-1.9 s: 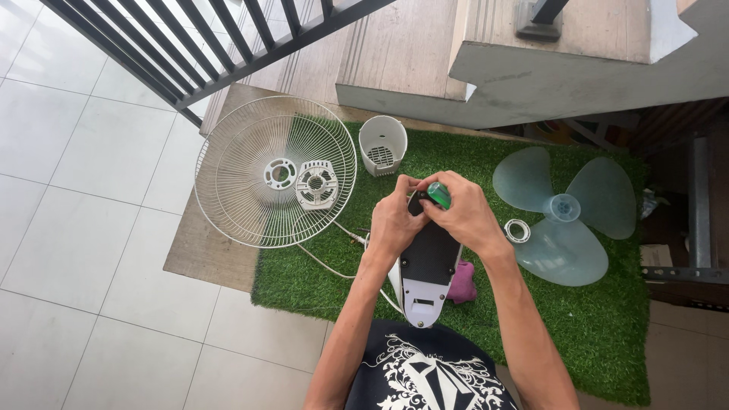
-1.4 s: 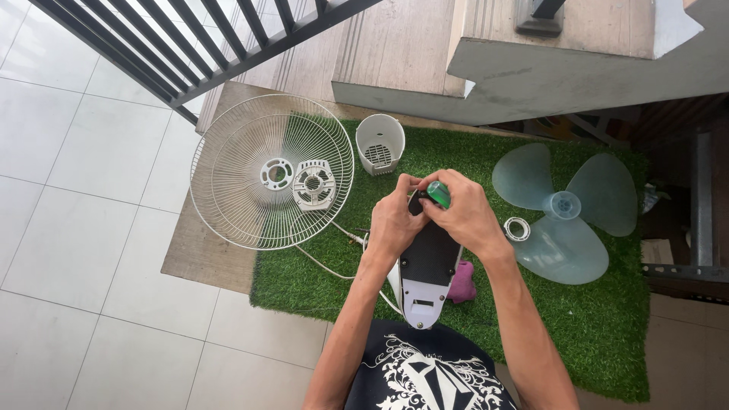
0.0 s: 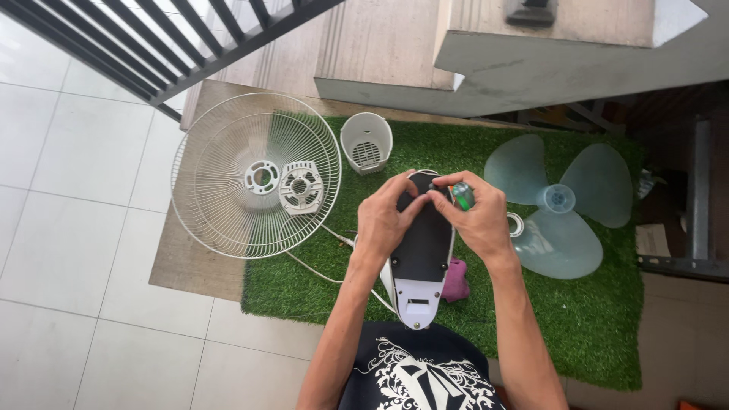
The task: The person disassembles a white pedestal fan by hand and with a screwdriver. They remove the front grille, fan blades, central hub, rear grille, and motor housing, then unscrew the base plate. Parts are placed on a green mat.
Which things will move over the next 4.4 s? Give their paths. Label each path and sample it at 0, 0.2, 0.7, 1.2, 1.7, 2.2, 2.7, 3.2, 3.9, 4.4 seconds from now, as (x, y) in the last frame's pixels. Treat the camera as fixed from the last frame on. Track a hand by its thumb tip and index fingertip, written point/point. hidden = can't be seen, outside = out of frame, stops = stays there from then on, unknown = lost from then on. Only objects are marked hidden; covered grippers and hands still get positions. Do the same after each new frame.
green-handled screwdriver: (462, 196) (489, 194) (458, 206) (519, 244) (524, 298) (524, 300) (526, 271) (530, 271) (520, 281) (515, 267)
white fan body with black base plate: (420, 251) (416, 248) (413, 244) (415, 248) (404, 253) (406, 253) (410, 252) stops
left hand: (426, 198)/(413, 186) (409, 184)/(398, 175) (394, 178)/(394, 168) (411, 207)/(433, 193) (437, 238)/(421, 200) (440, 240)/(424, 201) (447, 244)/(435, 219) (448, 244)/(434, 219) (449, 246)/(436, 229) (448, 245)/(436, 225)
right hand: (433, 194)/(439, 181) (466, 187)/(471, 181) (448, 204)/(452, 204) (521, 247)/(517, 234) (548, 307)/(538, 291) (532, 309)/(532, 290) (524, 264)/(539, 256) (527, 265)/(539, 255) (519, 287)/(526, 271) (510, 280)/(514, 234)

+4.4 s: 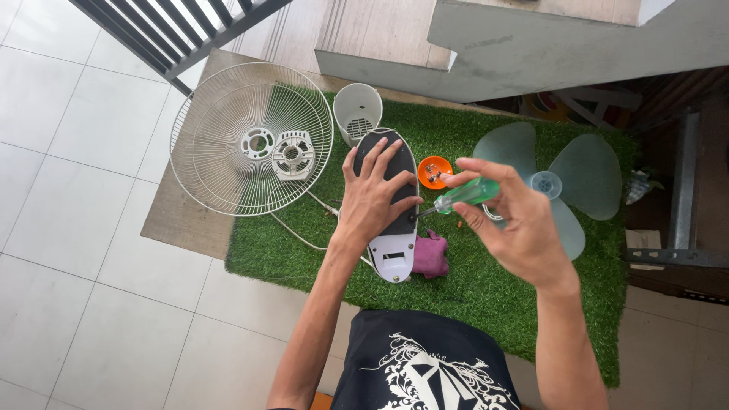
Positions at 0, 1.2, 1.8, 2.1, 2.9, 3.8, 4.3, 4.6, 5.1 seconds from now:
left hand: (420, 202)/(411, 182) (424, 202)/(413, 180) (428, 205)/(418, 182) (431, 208)/(423, 185) (422, 194)/(413, 183) (406, 229)/(405, 219) (410, 215)/(409, 206) stops
right hand: (455, 208)/(463, 166) (459, 211)/(480, 185) (447, 197)/(469, 177) (449, 203)/(459, 163) (459, 209)/(468, 179) (454, 207)/(477, 185) (461, 200)/(476, 171) (461, 199)/(473, 152) (456, 193)/(471, 165)

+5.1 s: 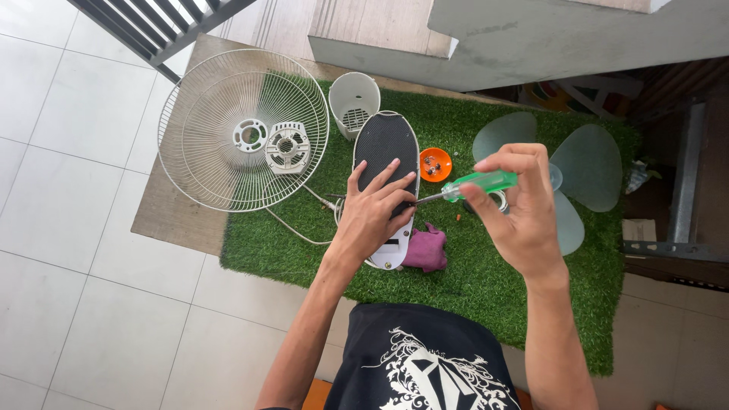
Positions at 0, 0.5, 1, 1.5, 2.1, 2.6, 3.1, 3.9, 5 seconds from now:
right hand: (465, 195)/(482, 166) (477, 192)/(490, 165) (463, 190)/(478, 160) (442, 193)/(458, 155) (454, 181)/(469, 151) (435, 189)/(454, 151) (438, 183)/(460, 144) (446, 178)/(467, 143) (455, 186)/(472, 145)

